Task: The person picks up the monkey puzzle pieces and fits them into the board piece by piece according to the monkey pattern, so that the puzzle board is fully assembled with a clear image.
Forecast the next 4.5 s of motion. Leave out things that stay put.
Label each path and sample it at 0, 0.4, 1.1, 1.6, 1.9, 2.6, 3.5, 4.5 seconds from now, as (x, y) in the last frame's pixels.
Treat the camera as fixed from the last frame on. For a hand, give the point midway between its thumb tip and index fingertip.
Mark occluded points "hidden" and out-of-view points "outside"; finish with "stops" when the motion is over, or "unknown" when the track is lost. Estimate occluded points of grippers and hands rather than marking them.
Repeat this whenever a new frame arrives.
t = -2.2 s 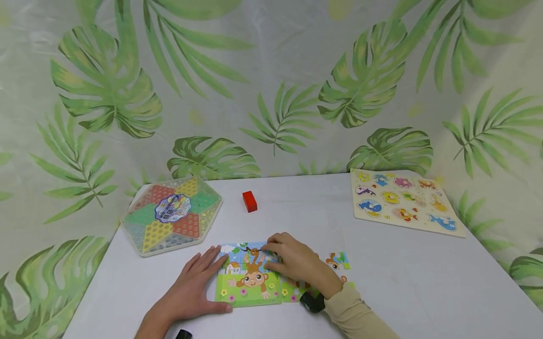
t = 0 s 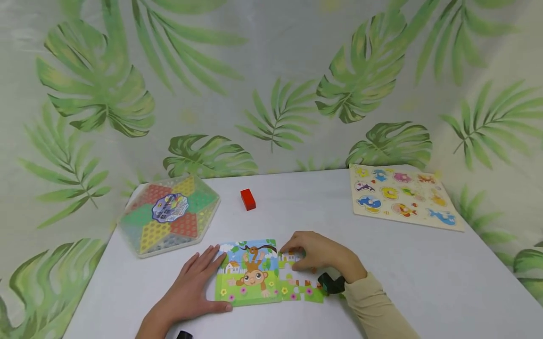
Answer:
puzzle piece with house and fence: (288, 260) (289, 259) (287, 258) (273, 260) (265, 262) (249, 263) (239, 268) (232, 270)
right hand: (290, 260) (292, 257) (290, 256) (279, 259) (268, 260) (251, 263) (242, 266) (236, 272)

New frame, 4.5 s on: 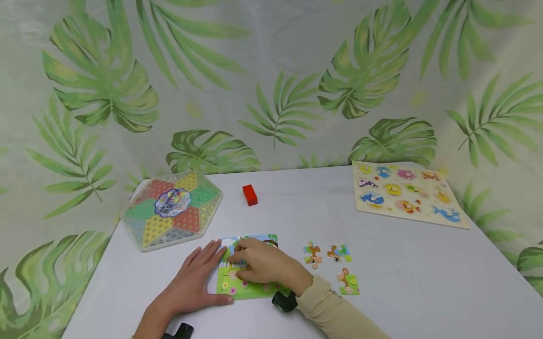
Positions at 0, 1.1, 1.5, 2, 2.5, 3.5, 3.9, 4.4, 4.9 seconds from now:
right hand: (237, 266) (254, 255) (266, 252) (277, 248) (290, 245) (306, 243) (311, 247) (313, 250) (314, 250)

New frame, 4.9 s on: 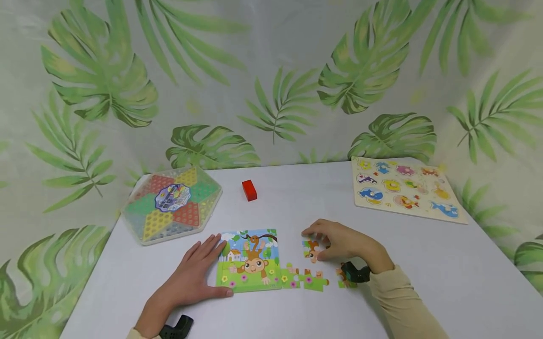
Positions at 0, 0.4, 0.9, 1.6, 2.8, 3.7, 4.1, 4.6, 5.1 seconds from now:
puzzle piece with monkey face and body: (311, 250) (311, 250) (311, 249) (312, 248) (299, 241) (282, 240) (273, 243) (263, 249) (257, 253)
right hand: (313, 245) (313, 245) (314, 245) (314, 246) (301, 238) (285, 237) (277, 241) (269, 247) (263, 250)

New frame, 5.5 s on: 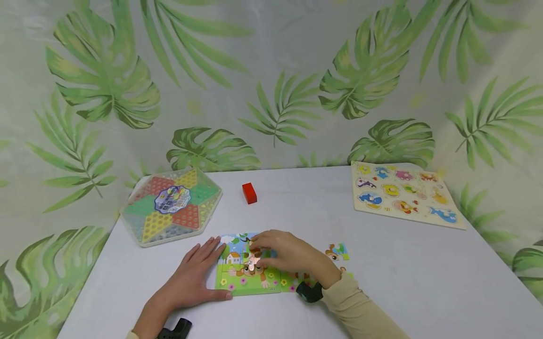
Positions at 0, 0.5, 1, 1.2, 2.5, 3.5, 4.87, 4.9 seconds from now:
right hand: (257, 256) (254, 261) (253, 262) (253, 263) (259, 262) (300, 249) (327, 243) (328, 243)

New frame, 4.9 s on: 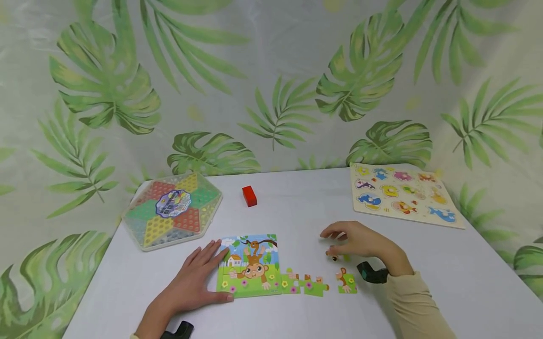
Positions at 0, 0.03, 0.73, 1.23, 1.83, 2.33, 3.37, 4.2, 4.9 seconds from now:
puzzle piece with monkey eye and tree: (338, 254) (338, 254) (338, 254) (338, 252) (337, 251) (335, 249) (332, 248) stops
right hand: (327, 244) (328, 244) (337, 248) (336, 252) (337, 251) (335, 249) (332, 248) (330, 245) (325, 248)

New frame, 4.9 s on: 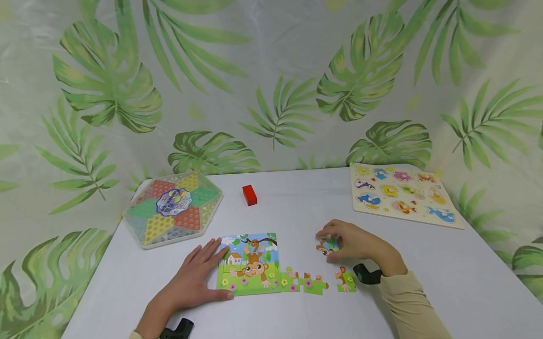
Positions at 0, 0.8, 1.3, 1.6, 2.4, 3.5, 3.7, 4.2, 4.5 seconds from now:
puzzle piece with monkey eye and tree: (327, 246) (328, 243) (331, 246) (333, 245) (315, 241) (298, 244) (292, 246) (292, 252) (296, 253)
right hand: (324, 247) (328, 245) (329, 248) (333, 246) (318, 242) (299, 244) (293, 246) (288, 251) (294, 254)

